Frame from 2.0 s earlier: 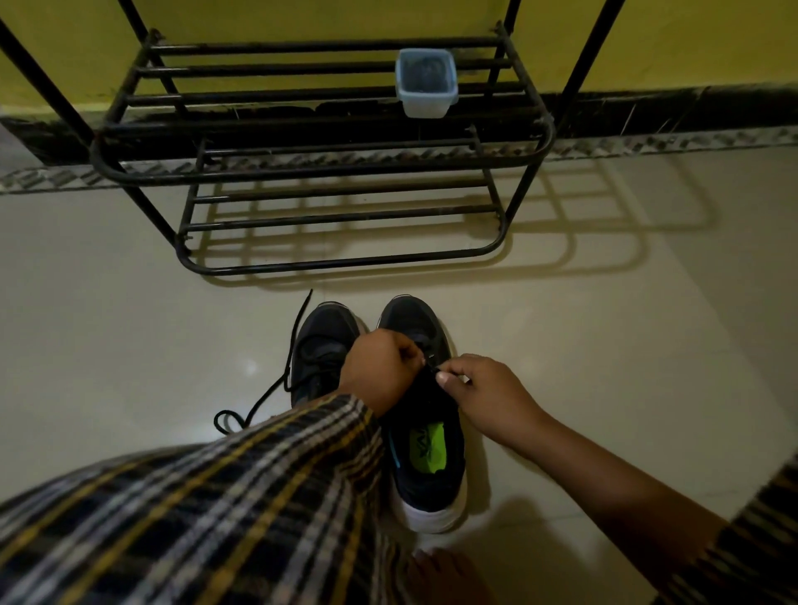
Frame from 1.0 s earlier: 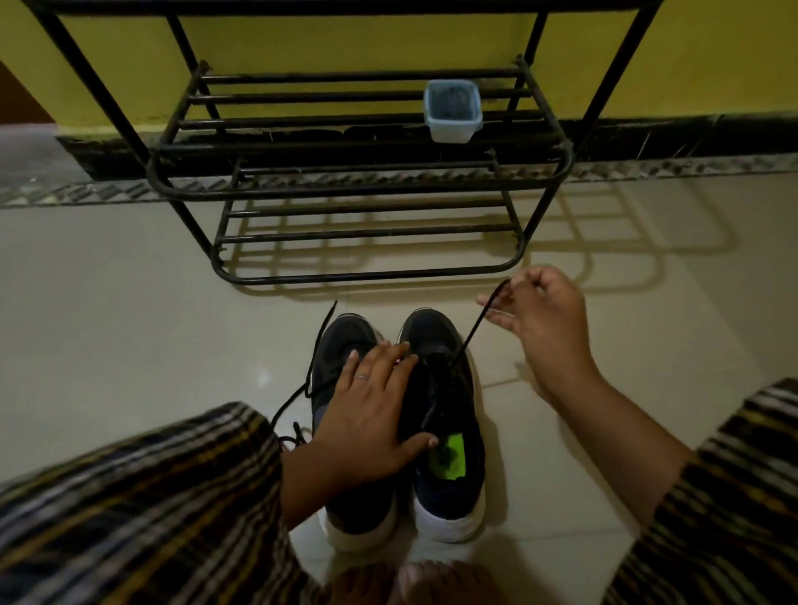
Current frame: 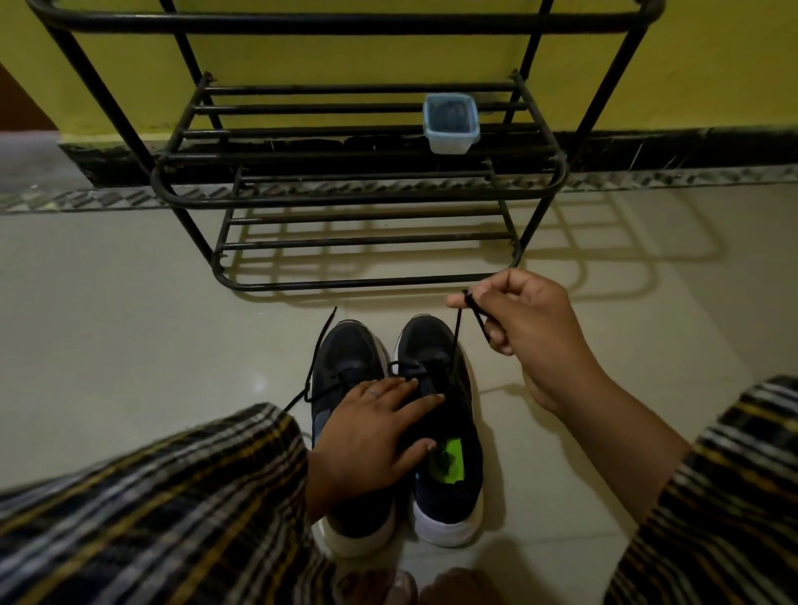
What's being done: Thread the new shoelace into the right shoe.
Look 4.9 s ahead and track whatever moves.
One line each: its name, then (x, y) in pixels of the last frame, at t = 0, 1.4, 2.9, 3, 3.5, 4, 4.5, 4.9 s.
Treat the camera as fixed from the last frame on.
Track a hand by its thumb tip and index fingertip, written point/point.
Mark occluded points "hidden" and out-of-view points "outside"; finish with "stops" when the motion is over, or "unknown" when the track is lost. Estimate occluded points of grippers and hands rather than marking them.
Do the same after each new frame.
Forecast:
black shoelace: (459, 322) (473, 386) (420, 376) (422, 376) (420, 377) (419, 373) (467, 375) (449, 385)
left hand: (431, 439)/(437, 393) (411, 405)/(427, 379) (414, 407)/(423, 374) (413, 407)/(426, 375) (412, 408)/(426, 383) (413, 406)/(417, 368) (414, 407)/(422, 389) (437, 420)/(436, 380)
right hand: (475, 284)/(475, 296) (466, 349)/(452, 349) (428, 371)/(427, 378) (431, 374)/(429, 382) (428, 380)/(430, 389) (434, 371)/(433, 381) (469, 356)/(467, 360) (453, 380)/(451, 386)

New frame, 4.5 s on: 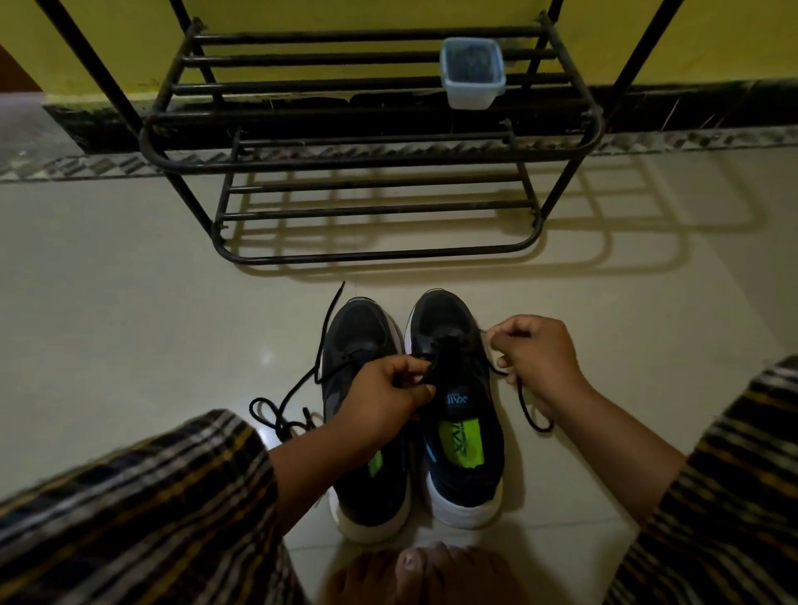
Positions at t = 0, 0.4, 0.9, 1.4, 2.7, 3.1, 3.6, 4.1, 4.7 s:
black shoelace: (486, 355) (467, 366) (436, 362) (435, 362) (414, 359) (386, 354) stops
left hand: (430, 388)/(438, 370) (455, 403)/(453, 360) (426, 395)/(447, 363) (425, 397)/(447, 365) (306, 260)/(323, 278) (271, 379)/(265, 383) (308, 395)/(309, 349) (340, 364)/(329, 359) (280, 423)/(262, 420)
right hand: (489, 335)/(487, 339) (471, 360)/(470, 367) (449, 360)/(448, 367) (445, 364)/(444, 374) (427, 482)/(429, 457) stops

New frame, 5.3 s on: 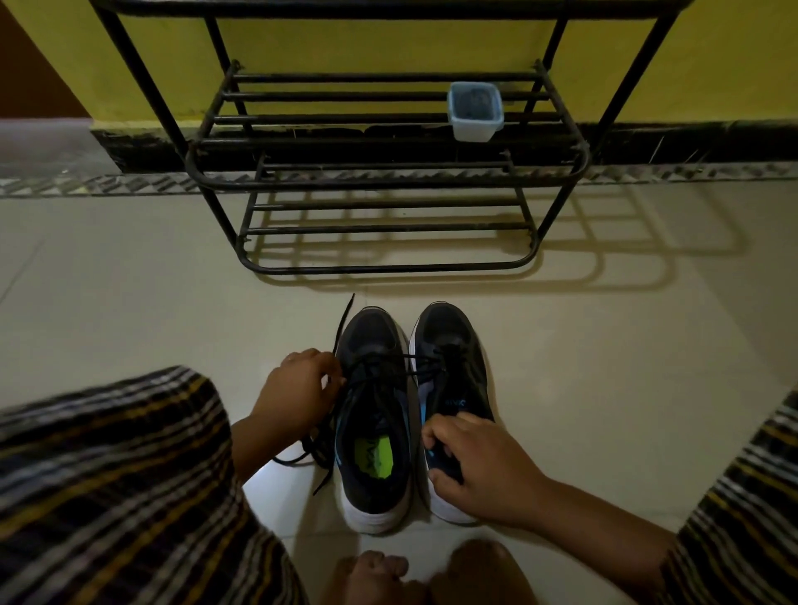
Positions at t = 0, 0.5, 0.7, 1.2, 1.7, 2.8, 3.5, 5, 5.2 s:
black shoelace: (393, 358) (426, 350) (426, 354) (423, 353) (440, 359) (476, 375) (467, 366) (486, 329) (504, 297)
left hand: (340, 372)/(338, 371) (418, 337)/(438, 320) (414, 329)/(431, 314) (346, 336)/(352, 338) (366, 337)/(354, 310) (458, 369)/(459, 374) (459, 366)/(465, 360) (443, 422)/(457, 401) (443, 423)/(457, 401)
right hand: (426, 470)/(428, 446) (401, 402)/(396, 359) (432, 382)/(420, 391) (515, 364)/(502, 370) (508, 361)/(499, 362) (485, 385)/(479, 377) (474, 369)/(466, 366) (514, 291)/(514, 300) (545, 252)/(544, 259)

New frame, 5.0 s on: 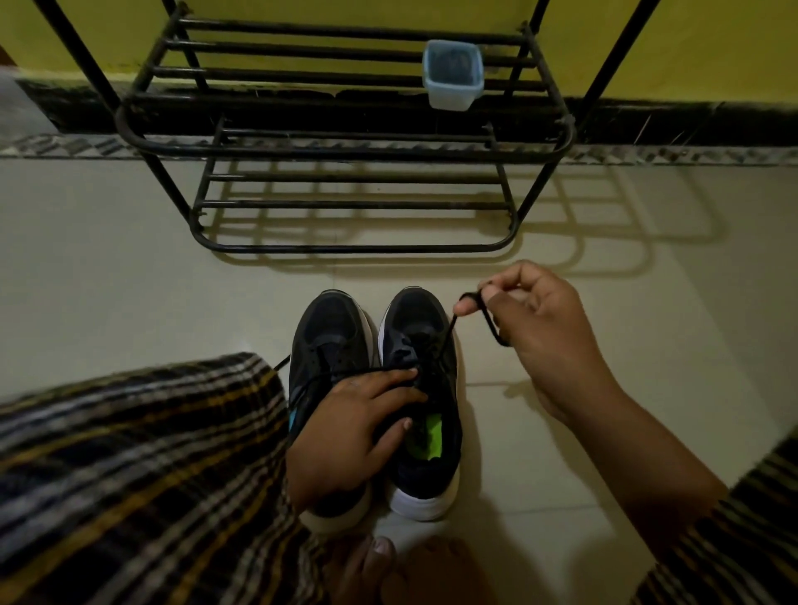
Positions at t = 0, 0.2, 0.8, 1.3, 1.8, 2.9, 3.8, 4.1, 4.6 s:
black shoelace: (454, 322) (471, 288) (467, 371) (420, 368) (412, 380) (392, 355) (363, 366) stops
left hand: (408, 417)/(424, 394) (408, 418)/(425, 394) (425, 395)/(419, 363) (399, 396)/(421, 373) (397, 397)/(413, 383) (349, 317)/(367, 333) (264, 425)/(264, 438) (279, 410)/(257, 397) (271, 399)/(273, 406)
right hand: (485, 280)/(485, 290) (520, 239)/(518, 246) (482, 319)/(475, 328) (434, 373)/(430, 377) (419, 378)/(421, 389) (395, 492)/(374, 432) (394, 491)/(367, 437) stops

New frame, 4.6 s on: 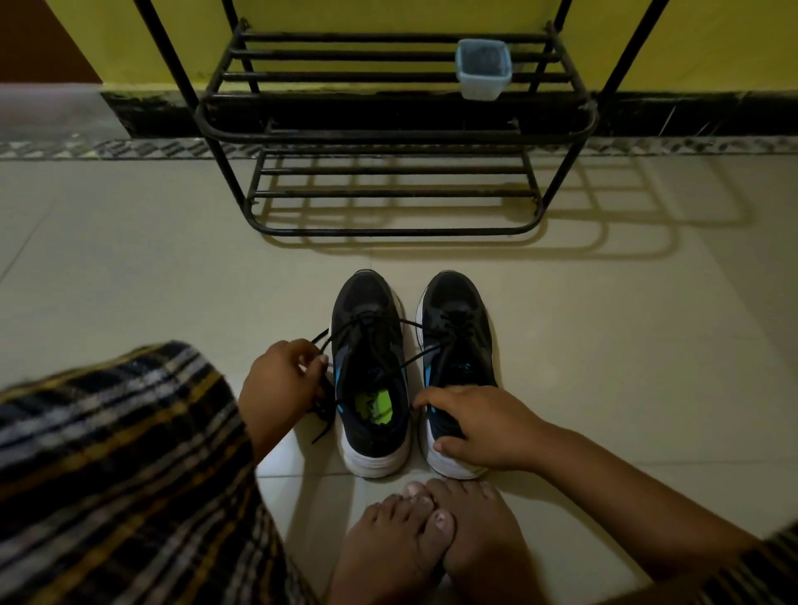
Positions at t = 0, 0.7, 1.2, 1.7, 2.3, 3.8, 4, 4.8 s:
black shoelace: (401, 324) (398, 302) (417, 324) (412, 304) (424, 289) (471, 344) (472, 346) (466, 350)
left hand: (321, 353)/(322, 361) (369, 320)/(376, 327) (376, 326)/(378, 336) (370, 317)/(362, 325) (387, 283)/(391, 287) (437, 334)/(451, 341) (455, 338)/(456, 340) (456, 345)/(455, 353)
right hand: (426, 433)/(403, 391) (409, 359)/(408, 377) (454, 325)/(447, 351) (483, 321)/(476, 331) (464, 304)/(458, 326) (484, 359)/(484, 360) (482, 360)/(483, 361) (466, 360)/(470, 360)

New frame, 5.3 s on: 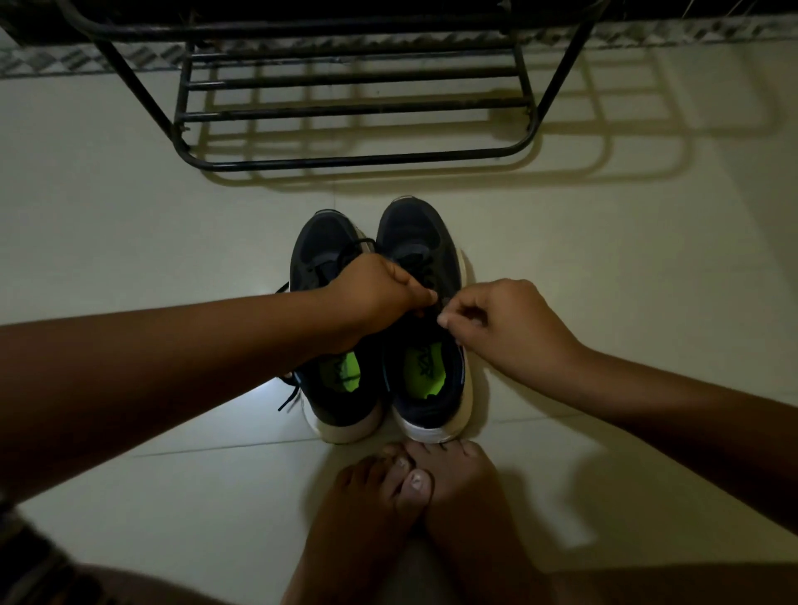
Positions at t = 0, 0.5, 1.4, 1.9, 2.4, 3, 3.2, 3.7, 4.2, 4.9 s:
black shoelace: (436, 306) (453, 293) (447, 292) (465, 192) (467, 162) (450, 282) (447, 287) (420, 293) (412, 296) (407, 301)
left hand: (435, 291)/(432, 303) (434, 335)/(443, 281) (407, 371)/(420, 346) (406, 371)/(421, 351) (407, 368)/(421, 354) (421, 330)/(410, 305) (426, 321)/(398, 314) (397, 314)/(398, 310) stops
right hand: (441, 310)/(444, 317) (463, 282)/(452, 292) (459, 283)/(458, 296) (476, 161)/(473, 172) (486, 109)/(478, 121) (461, 262)/(446, 269) (451, 281)/(448, 275) (456, 334)/(442, 328) (428, 309)/(429, 311) (418, 310)/(428, 308)

